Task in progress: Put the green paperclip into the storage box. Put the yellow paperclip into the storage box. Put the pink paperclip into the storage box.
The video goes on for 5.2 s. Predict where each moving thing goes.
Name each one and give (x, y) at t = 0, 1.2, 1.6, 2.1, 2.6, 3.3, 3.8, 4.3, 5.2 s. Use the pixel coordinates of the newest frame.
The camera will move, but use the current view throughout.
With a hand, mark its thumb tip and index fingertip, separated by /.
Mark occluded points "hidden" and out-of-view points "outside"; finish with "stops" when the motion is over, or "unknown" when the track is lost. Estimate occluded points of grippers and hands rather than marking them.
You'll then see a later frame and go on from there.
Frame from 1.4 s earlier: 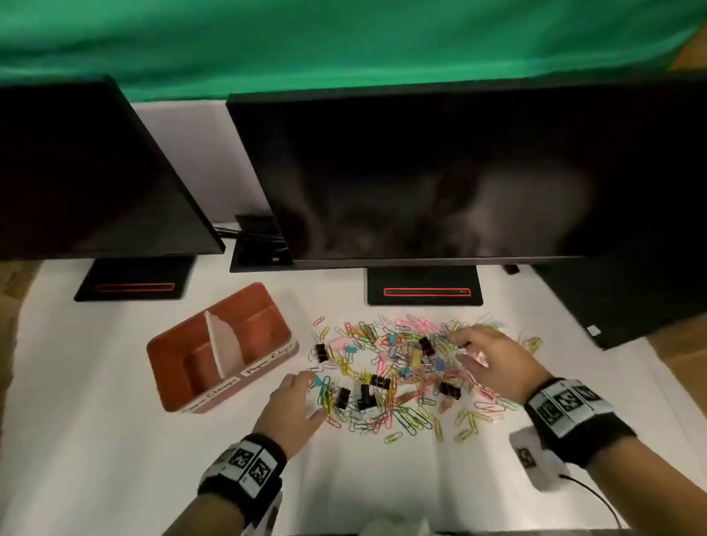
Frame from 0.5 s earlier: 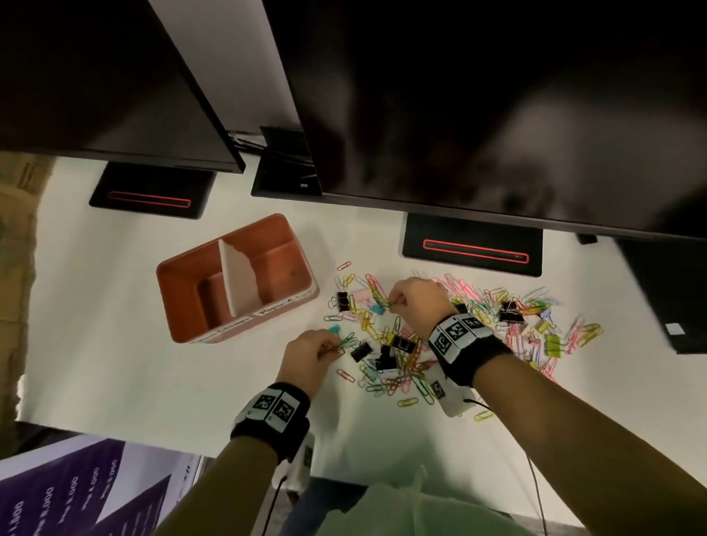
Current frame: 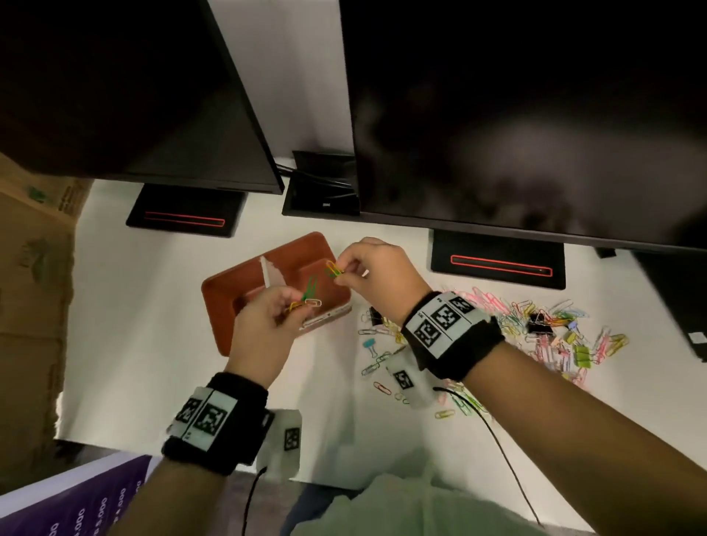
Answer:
green paperclip bunch: (307, 296) (322, 287) stops
yellow paperclip: (334, 269) (317, 263) stops
pink paperclip: hidden hidden (422, 292) (409, 313) (418, 308) (302, 290) stops
left hand: (308, 311)/(305, 301) (369, 335)/(377, 330) (385, 339)/(392, 330) (391, 332)/(389, 331) (391, 326)/(385, 327) (367, 365)/(359, 354) (368, 364)/(367, 364) (374, 368)/(381, 351) (375, 357)/(379, 354)
right hand: (340, 278)/(338, 270) (393, 297)/(386, 301) (428, 286)/(416, 272) (418, 310)/(413, 302) (420, 302)/(415, 302) (400, 281)/(395, 270) (396, 302)/(391, 304) (427, 297)/(413, 291) (413, 316)/(412, 317)

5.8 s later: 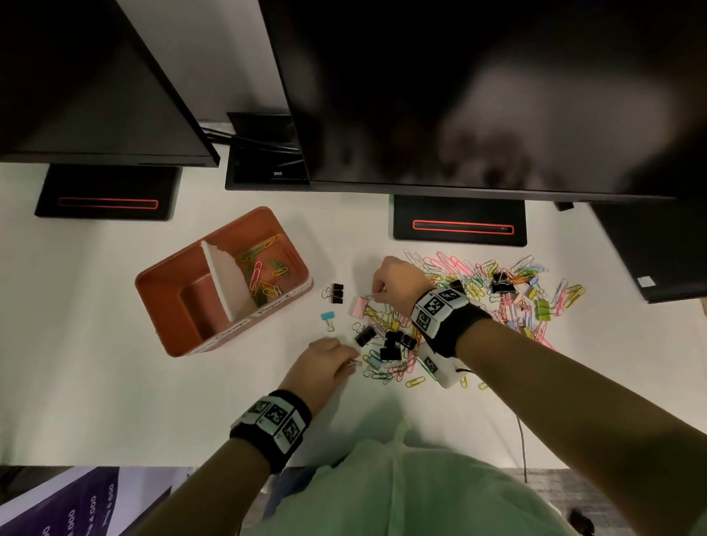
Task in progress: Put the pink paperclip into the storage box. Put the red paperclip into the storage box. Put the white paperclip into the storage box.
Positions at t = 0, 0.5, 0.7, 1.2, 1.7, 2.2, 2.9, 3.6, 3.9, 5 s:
red and pink paperclip bunch: hidden hidden hidden hidden hidden (415, 271) (392, 272) (257, 261) (265, 263) hidden
left hand: (354, 363)/(358, 352) (349, 347)/(352, 346) (345, 347)/(347, 348) (260, 285)/(243, 260) (411, 294)/(420, 265) (414, 278)/(426, 261) (385, 277)/(389, 273) (243, 261)/(246, 244) (362, 291)/(365, 263) (380, 287)/(381, 287)
right hand: (376, 294)/(375, 290) (380, 295)/(374, 293) (379, 284)/(376, 283) (260, 261)/(257, 240) (458, 266)/(455, 248) (448, 279)/(436, 262) (433, 269)/(425, 262) (290, 234)/(281, 226) (425, 249)/(416, 238) (425, 279)/(416, 267)

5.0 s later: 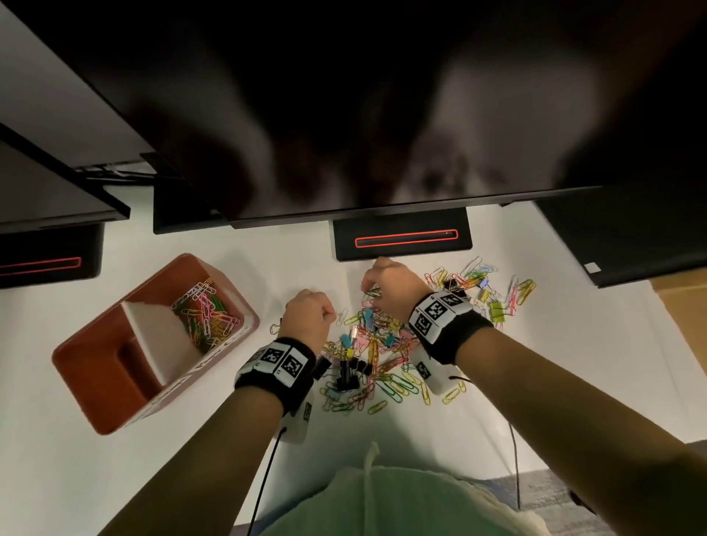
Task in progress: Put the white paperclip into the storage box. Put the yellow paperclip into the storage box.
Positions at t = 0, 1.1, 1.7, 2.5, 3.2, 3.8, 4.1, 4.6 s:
white and pink paperclip bunch: (373, 292) (364, 304) (380, 293) (376, 291) (376, 297) (172, 305) hidden hidden
pink binder clip: hidden hidden hidden hidden hidden hidden (284, 358) (288, 342)
left hand: (330, 314)/(331, 314) (344, 315)/(345, 318) (356, 323)/(372, 310) (350, 309)/(350, 305) (341, 309)/(347, 298) (173, 325)/(163, 309) (237, 346)/(241, 326) (308, 329)/(320, 311)
right hand: (374, 299)/(364, 288) (371, 302)/(366, 301) (382, 295)/(379, 292) (380, 293)/(376, 288) (380, 300)/(375, 294) (166, 315)/(164, 296) (281, 297)/(269, 288) (338, 304)/(334, 294)

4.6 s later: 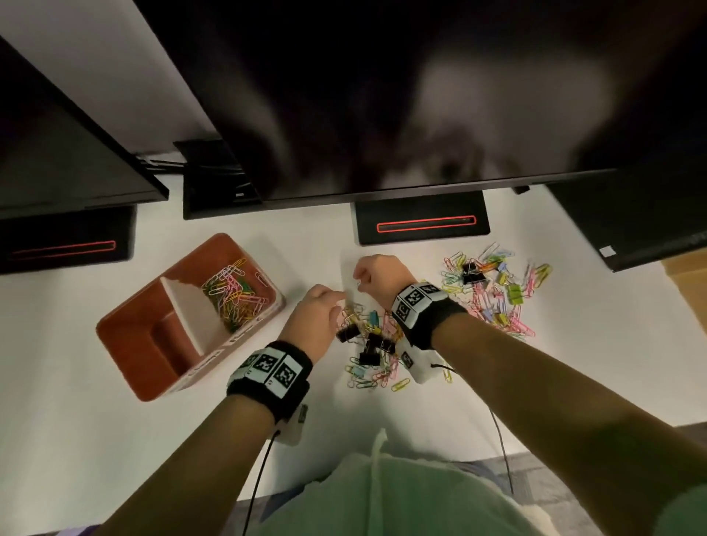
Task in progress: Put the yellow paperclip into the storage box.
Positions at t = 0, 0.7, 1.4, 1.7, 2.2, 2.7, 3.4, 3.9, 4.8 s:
red paperclip bunch: hidden hidden hidden hidden hidden (345, 343) (364, 350) (366, 344) (371, 332)
yellow and green paperclip bunch: hidden hidden hidden hidden hidden hidden hidden (371, 315) (384, 302)
pink binder clip: (322, 311) (327, 291) stops
black binder clip: (348, 333) (348, 333) (346, 339) (337, 327) (330, 309) stops
left hand: (335, 307)/(345, 291) (340, 321)/(338, 300) (362, 356)/(351, 323) (346, 335)/(340, 318) (350, 356)/(335, 348) (337, 344)/(340, 342) (362, 349)/(362, 348) (365, 327)/(366, 318) (369, 327)/(366, 323)
right hand: (361, 285)/(357, 276) (354, 308)/(353, 292) (358, 314)/(355, 295) (366, 308)/(357, 303) (362, 308)/(352, 308) (365, 307)/(356, 310) (400, 304)/(383, 305) (380, 312)/(365, 308) (383, 303)/(379, 302)

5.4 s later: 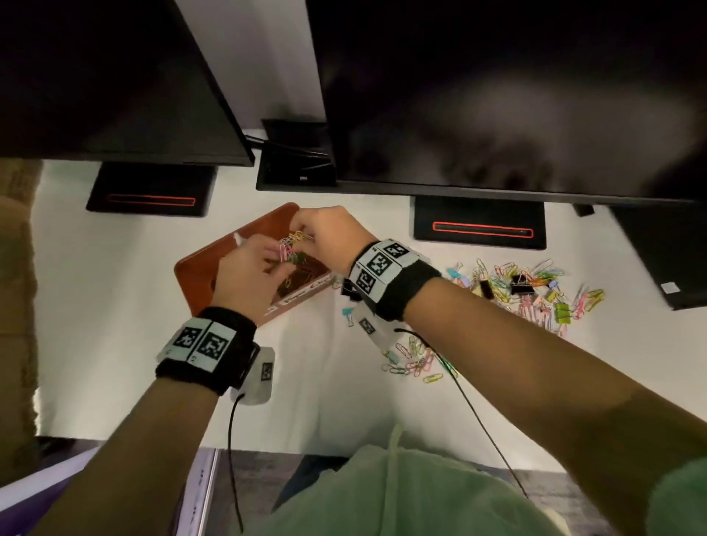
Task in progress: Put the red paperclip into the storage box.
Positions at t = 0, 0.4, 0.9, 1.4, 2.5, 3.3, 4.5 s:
black binder clip: (422, 336) (422, 336) (421, 331) (418, 291) (426, 277) (429, 271) (429, 271)
left hand: (291, 265)/(283, 250) (353, 331)/(353, 309) (387, 360)/(387, 345) (391, 346)/(390, 322) (383, 338)/(386, 324) (386, 329)/(383, 325) (256, 259)/(249, 242)
right hand: (295, 244)/(293, 229) (374, 265)/(370, 256) (420, 342)/(409, 328) (429, 297)/(419, 279) (425, 291)/(432, 268) (411, 327)/(406, 329) (274, 251)/(272, 226)

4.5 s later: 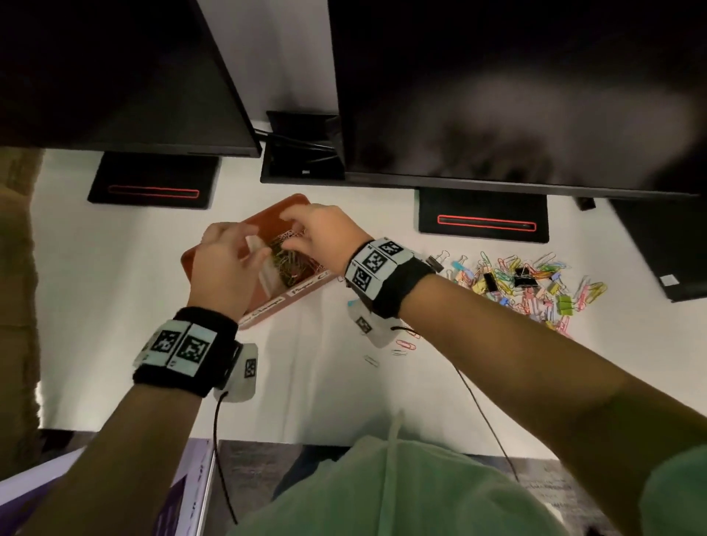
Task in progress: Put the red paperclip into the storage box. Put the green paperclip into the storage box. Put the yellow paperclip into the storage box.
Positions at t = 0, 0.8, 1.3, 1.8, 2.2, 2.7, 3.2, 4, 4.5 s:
green and yellow paperclip bunch: hidden hidden hidden (449, 345) (437, 323) (450, 313) (464, 306) (350, 255) hidden
left hand: (265, 249)/(258, 232) (374, 354)/(371, 355) (387, 362)/(383, 361) (409, 339)/(409, 343) (404, 335)/(407, 335) (395, 349)/(401, 340) (408, 345)/(411, 336) (353, 295)/(352, 291) (313, 257)/(316, 241)
right hand: (284, 241)/(281, 216) (401, 310)/(398, 302) (413, 307)/(406, 300) (458, 362)/(444, 328) (446, 324)/(439, 317) (455, 315)/(447, 311) (474, 315)/(465, 307) (359, 254)/(350, 251) (327, 244)/(309, 237)

